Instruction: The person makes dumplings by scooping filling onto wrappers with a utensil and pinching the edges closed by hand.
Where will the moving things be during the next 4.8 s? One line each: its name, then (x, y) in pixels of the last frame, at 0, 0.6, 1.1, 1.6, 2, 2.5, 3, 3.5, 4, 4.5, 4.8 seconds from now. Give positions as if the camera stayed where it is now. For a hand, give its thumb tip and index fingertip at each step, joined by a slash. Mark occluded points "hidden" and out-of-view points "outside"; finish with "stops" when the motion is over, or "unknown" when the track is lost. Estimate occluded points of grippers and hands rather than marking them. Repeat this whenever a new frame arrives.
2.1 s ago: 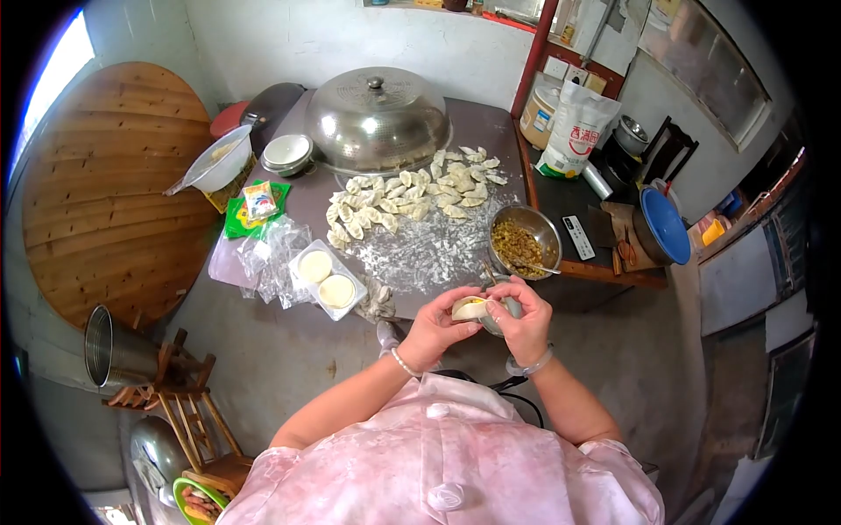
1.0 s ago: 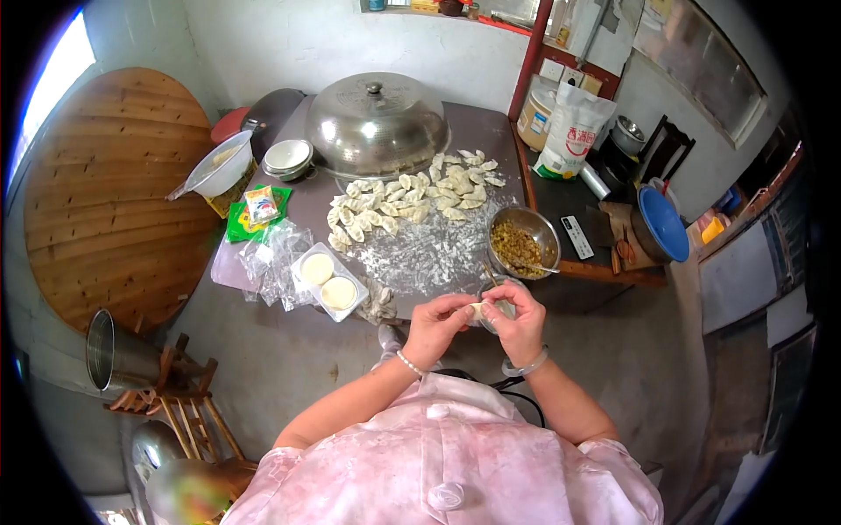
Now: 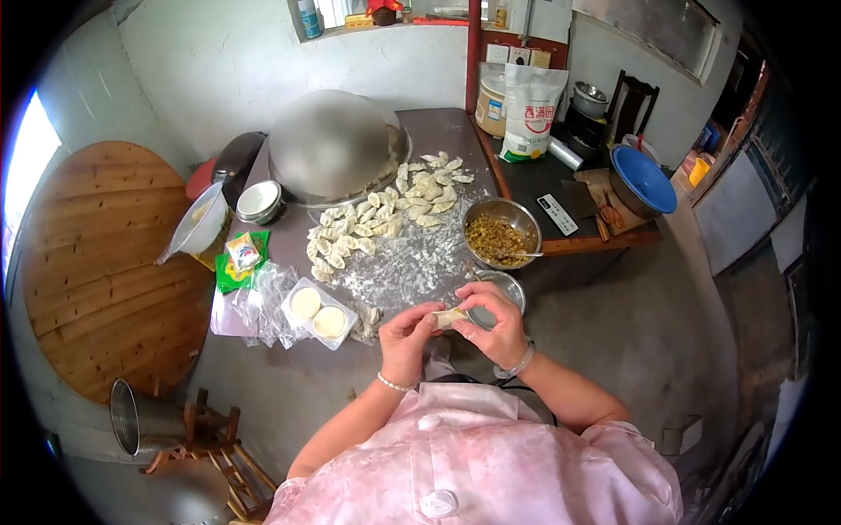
left hand: (431, 317)/(436, 306) (432, 319)/(437, 307) (441, 321)/(445, 311) (441, 321)/(443, 311) (442, 319)/(443, 314) (450, 324)/(443, 308) (451, 328)/(445, 307) (443, 327)/(446, 318) (451, 330)/(449, 323) (450, 326)/(448, 320) (448, 331)/(439, 301)

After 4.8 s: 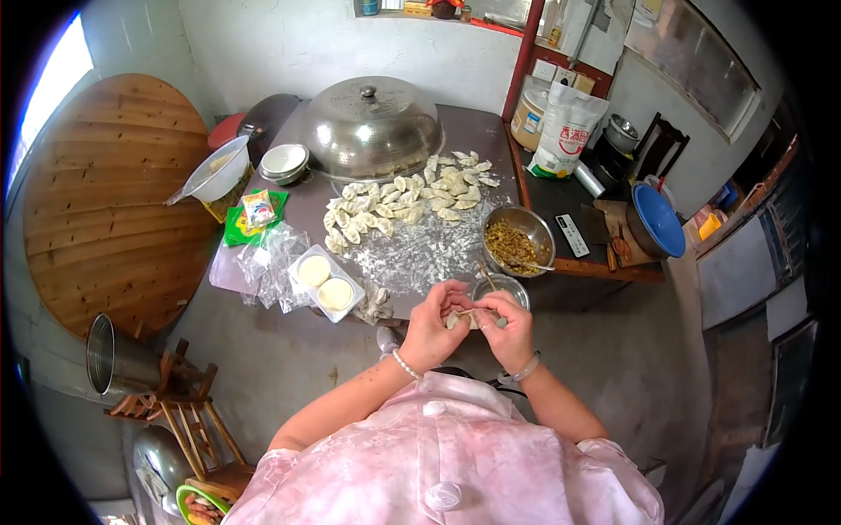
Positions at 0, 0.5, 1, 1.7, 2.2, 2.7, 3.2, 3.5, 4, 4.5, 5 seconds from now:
filled dumpling: (464, 318) (470, 314) (473, 313) (470, 314) (460, 316) (457, 318) (454, 316) (456, 318) (459, 321) (457, 315) (443, 302)
left hand: (466, 320)/(463, 289) (468, 323)/(468, 303) (464, 320)/(464, 310) (460, 313)/(460, 308) (458, 315)/(456, 307) (459, 322)/(459, 311) (449, 315)/(449, 304) (445, 317)/(445, 314) (449, 318)/(449, 313) (437, 305)/(430, 287) (447, 322)/(435, 299)
right hand: (477, 313)/(481, 303) (487, 304)/(486, 302) (485, 304)/(483, 301) (474, 311)/(474, 306) (469, 317)/(472, 311) (467, 313)/(470, 307) (460, 319)/(461, 308) (458, 321)/(461, 313) (460, 315)/(461, 309) (454, 311)/(449, 299) (442, 303)/(440, 288)

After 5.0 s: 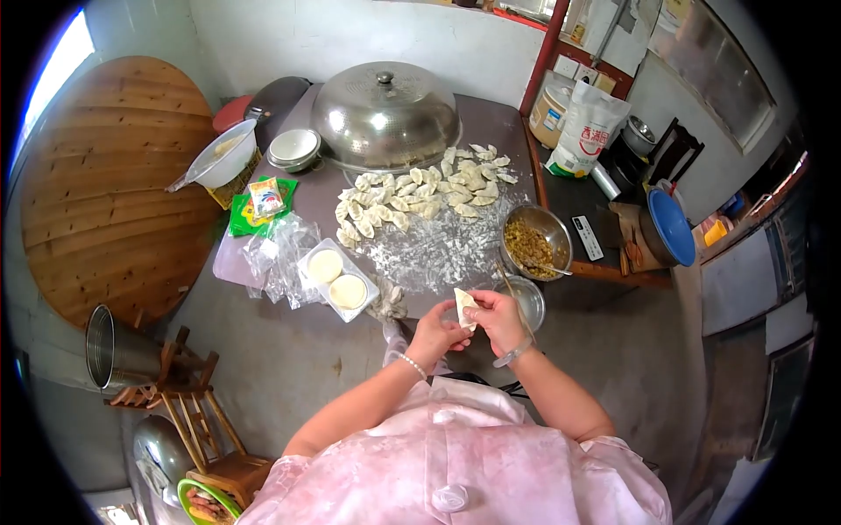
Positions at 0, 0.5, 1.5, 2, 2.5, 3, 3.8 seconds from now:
filled dumpling: (465, 308) (451, 308) (454, 315) (463, 262) (450, 202) stops
left hand: (470, 330)/(456, 304) (454, 312)/(454, 306) (459, 329)/(450, 305) (421, 336)/(418, 323) (406, 337)/(405, 329) (354, 320)/(352, 319) (333, 288)/(331, 287)
right hand: (466, 311)/(463, 294) (477, 300)/(472, 294) (456, 316)/(452, 308) (469, 258)/(468, 256) (463, 240)/(461, 236) (485, 303)/(482, 300) (478, 310)/(473, 307)

